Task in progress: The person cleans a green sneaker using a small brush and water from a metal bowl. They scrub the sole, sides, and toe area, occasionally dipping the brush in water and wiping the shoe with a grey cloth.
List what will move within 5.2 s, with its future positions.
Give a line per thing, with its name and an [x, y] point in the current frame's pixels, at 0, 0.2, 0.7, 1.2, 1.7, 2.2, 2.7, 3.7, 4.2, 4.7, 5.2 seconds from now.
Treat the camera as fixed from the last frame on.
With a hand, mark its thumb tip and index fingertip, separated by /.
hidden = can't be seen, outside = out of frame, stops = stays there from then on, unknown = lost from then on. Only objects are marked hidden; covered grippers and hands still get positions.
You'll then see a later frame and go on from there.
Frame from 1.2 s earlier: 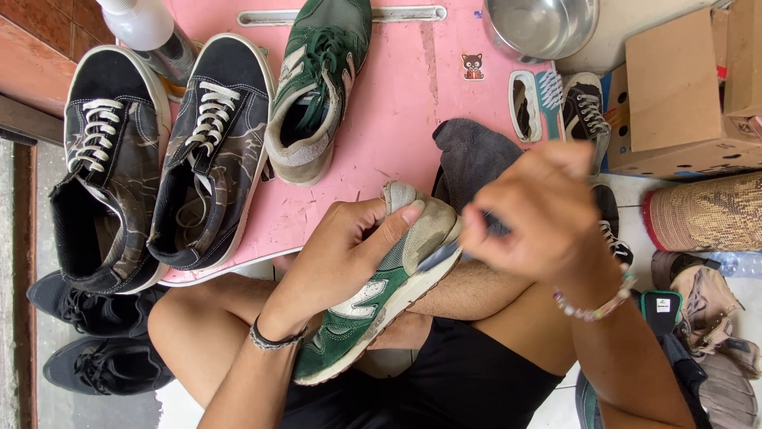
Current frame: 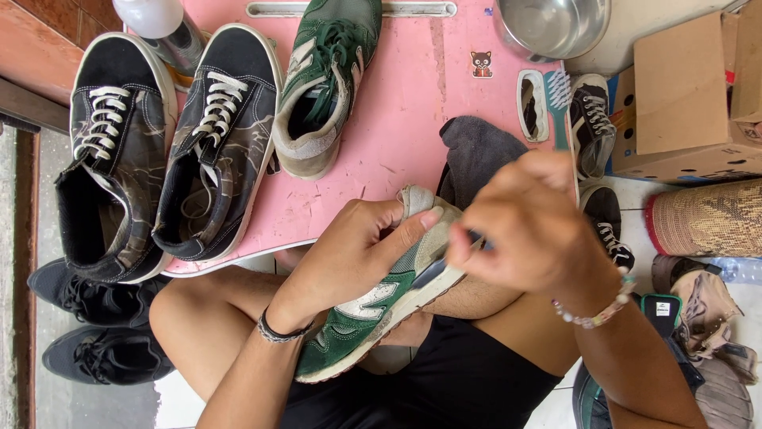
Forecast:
green and grey sneaker: [379, 294] [382, 293] [386, 296] [367, 305] [369, 305] [366, 316] [367, 319] [369, 309] [368, 296] [351, 305] [346, 310]
black toothbrush: [474, 247] [482, 227] [485, 217] [548, 163] [519, 234] [594, 26] [565, 2] outside [555, 142] [458, 261] [463, 250]
grey cloth: [483, 170] [483, 170] [483, 170] [483, 170] [475, 184] [464, 143] stops
left hand: [426, 223]/[403, 254] [425, 221]/[405, 254] [430, 228]/[396, 262] [400, 238]/[384, 269] [394, 239]/[371, 288] [385, 253]/[387, 278] [392, 262]/[376, 295] [386, 254]/[380, 284] [376, 231]/[386, 253] [385, 230]/[355, 277] [384, 230]/[353, 278]
right hand: [454, 215]/[464, 222] [481, 192]/[496, 185] [482, 181]/[503, 168] [513, 182]/[519, 154] [502, 224]/[504, 222] [597, 50]/[604, 33] [568, 11]/outside [572, 13]/outside [558, 151]/[561, 139] [466, 269]/[471, 260] [471, 259]/[480, 254]

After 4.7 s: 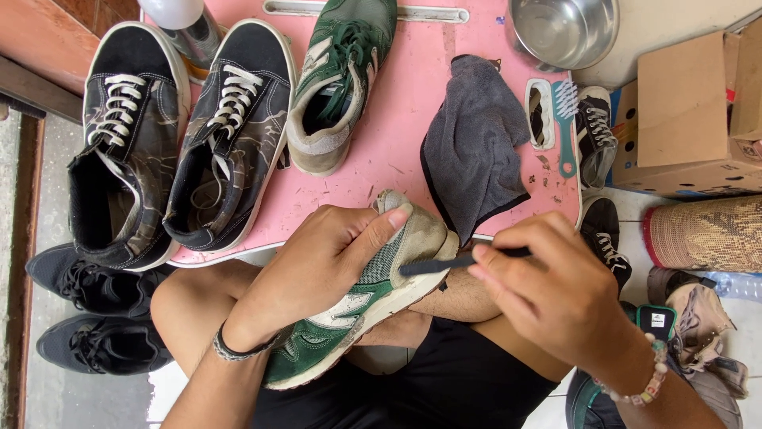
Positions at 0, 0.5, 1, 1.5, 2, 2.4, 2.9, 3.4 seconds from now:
green and grey sneaker: [362, 298] [358, 302] [356, 302] [354, 308] [350, 316] [351, 318] [354, 324] [354, 323]
black toothbrush: [469, 259] [473, 248] [472, 241] [481, 237] [483, 255] [493, 231] [487, 245] [484, 247]
left hand: [399, 225]/[365, 270] [398, 224]/[364, 271] [403, 229]/[378, 265] [397, 234]/[372, 271] [393, 245]/[363, 282] [393, 246]/[362, 285] [397, 257]/[366, 298] [399, 255]/[359, 296]
right hand: [476, 267]/[482, 258] [481, 257]/[491, 252] [480, 245]/[481, 238] [489, 242]/[499, 239] [489, 263]/[497, 258] [505, 238]/[508, 234] [485, 249]/[492, 242] [484, 252]/[491, 241]

